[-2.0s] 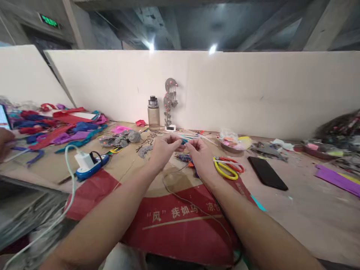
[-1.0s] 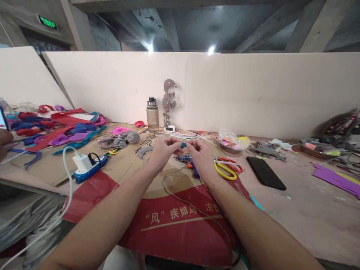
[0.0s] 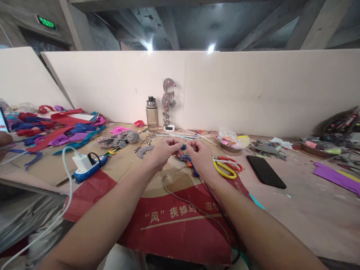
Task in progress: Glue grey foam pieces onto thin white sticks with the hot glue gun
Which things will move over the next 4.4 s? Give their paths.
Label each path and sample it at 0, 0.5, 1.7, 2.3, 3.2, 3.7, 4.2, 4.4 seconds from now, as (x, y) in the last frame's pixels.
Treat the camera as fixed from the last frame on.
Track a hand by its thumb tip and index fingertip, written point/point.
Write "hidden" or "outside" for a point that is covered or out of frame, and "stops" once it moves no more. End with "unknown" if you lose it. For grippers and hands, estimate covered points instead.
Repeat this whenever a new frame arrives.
small teal piece with grey yarn attached: (184, 147) (185, 149) (185, 148) (185, 149) (189, 146) (186, 151) (174, 139) (162, 130)
left hand: (186, 145)/(182, 149) (187, 148)/(187, 148) (187, 147)/(184, 149) (184, 146)/(185, 145) (186, 147)/(186, 147) (185, 150)/(186, 150) (172, 139)/(172, 140) (160, 129)/(158, 130)
right hand: (187, 147)/(187, 149) (188, 147)/(188, 150) (187, 146)/(186, 149) (189, 148)/(189, 151) (194, 146)/(193, 149) (189, 149)/(190, 152) (183, 153)/(179, 153) (165, 173)/(163, 176)

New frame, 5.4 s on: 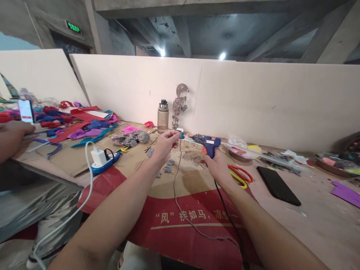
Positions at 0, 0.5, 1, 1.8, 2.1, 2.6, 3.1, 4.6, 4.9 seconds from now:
small teal piece with grey yarn attached: (182, 135) (180, 135) (182, 137) (183, 137) (182, 136) (182, 137) (181, 135) (185, 138) (190, 143)
blue hot glue gun: (208, 143) hidden hidden (204, 143) (204, 144) (204, 143) (204, 143) (199, 156) (198, 164)
left hand: (181, 134)/(179, 136) (180, 135)/(178, 136) (182, 135)/(180, 137) (182, 136)/(180, 137) (181, 135)/(179, 137) (182, 135)/(180, 137) (181, 134)/(179, 136) (185, 138)/(183, 139) (187, 144)/(188, 144)

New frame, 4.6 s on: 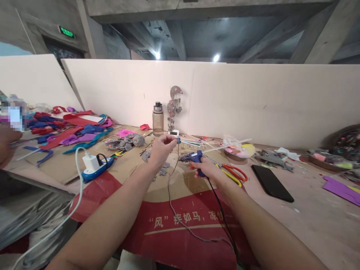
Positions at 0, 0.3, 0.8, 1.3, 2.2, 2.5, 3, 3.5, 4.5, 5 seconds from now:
small teal piece with grey yarn attached: (178, 140) (183, 145) (189, 149) (190, 151) (190, 153) (192, 155) (191, 154) (191, 154) (159, 129) (168, 130)
blue hot glue gun: (194, 157) (193, 165) (197, 168) (197, 168) (197, 168) (197, 168) (197, 168) (197, 168) (197, 168) (194, 166)
left hand: (178, 140)/(177, 141) (181, 146)/(181, 146) (187, 151)/(188, 148) (190, 150)/(190, 152) (190, 152)/(189, 154) (193, 154)/(193, 152) (191, 152)/(189, 154) (191, 153)/(190, 154) (158, 127)/(158, 129) (164, 129)/(164, 130)
right hand: (191, 164)/(192, 162) (195, 159)/(199, 164) (191, 152)/(193, 152) (193, 152)/(194, 154) (194, 152)/(193, 154) (196, 153)/(195, 156) (194, 153)/(194, 154) (194, 152)/(192, 154) (165, 190)/(163, 196) (195, 172)/(196, 166)

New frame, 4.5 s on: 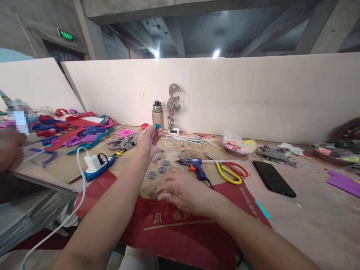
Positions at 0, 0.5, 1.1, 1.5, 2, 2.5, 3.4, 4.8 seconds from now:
small teal piece with grey yarn attached: (157, 127) (166, 128) (170, 132) (174, 135) stops
blue hot glue gun: (195, 164) (193, 163) (206, 138) (196, 140) stops
left hand: (156, 125)/(156, 127) (162, 127)/(162, 128) (168, 131)/(168, 132) (173, 133)/(172, 134) stops
right hand: (163, 186)/(162, 192) (195, 169)/(196, 163) (199, 147)/(201, 143) (191, 151)/(190, 147) stops

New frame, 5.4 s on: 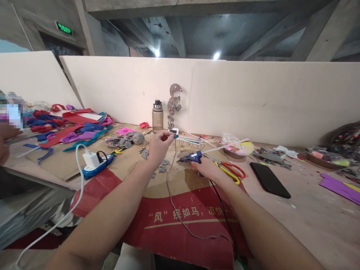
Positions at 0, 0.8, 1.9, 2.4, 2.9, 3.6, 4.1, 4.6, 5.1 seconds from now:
small teal piece with grey yarn attached: (175, 136) (189, 146) (189, 148) (191, 151) (189, 152) (189, 148) (190, 149) (181, 141) (167, 128)
blue hot glue gun: (196, 152) (195, 165) stops
left hand: (174, 136)/(174, 136) (190, 145)/(188, 144) (190, 149)/(188, 151) (192, 148)/(192, 152) (188, 152)/(189, 154) (189, 147)/(187, 150) (189, 148)/(187, 151) (182, 141)/(181, 144) (165, 127)/(163, 129)

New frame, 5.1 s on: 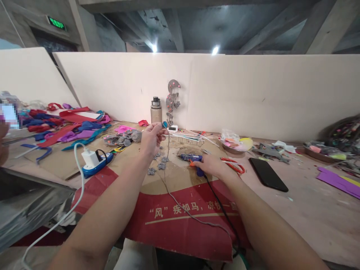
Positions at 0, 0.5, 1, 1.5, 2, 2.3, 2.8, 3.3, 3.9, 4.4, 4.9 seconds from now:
small teal piece with grey yarn attached: (165, 124) (172, 129) (172, 131) (174, 132) (175, 133) (174, 132) (174, 132) (174, 132) (173, 130) (173, 131) (185, 141)
blue hot glue gun: (196, 160) (203, 134) (196, 137) (195, 137) (195, 137) (194, 137) (194, 138) (194, 138) (194, 138) (202, 139) (193, 159)
left hand: (163, 124)/(161, 126) (172, 129)/(170, 130) (173, 130)/(171, 131) (175, 131)/(173, 132) (175, 132)/(173, 133) (174, 131)/(173, 132) (175, 131)/(173, 132) (175, 131)/(173, 133) (174, 131)/(173, 131) (174, 131)/(172, 132) (184, 141)/(183, 141)
right hand: (194, 162)/(203, 166) (198, 144)/(200, 140) (192, 147)/(192, 141) (192, 148)/(191, 143) (191, 147)/(193, 139) (191, 148)/(191, 140) (191, 147)/(191, 138) (191, 148)/(191, 140) (191, 148)/(192, 140) (197, 146)/(196, 146) (190, 149)/(195, 146)

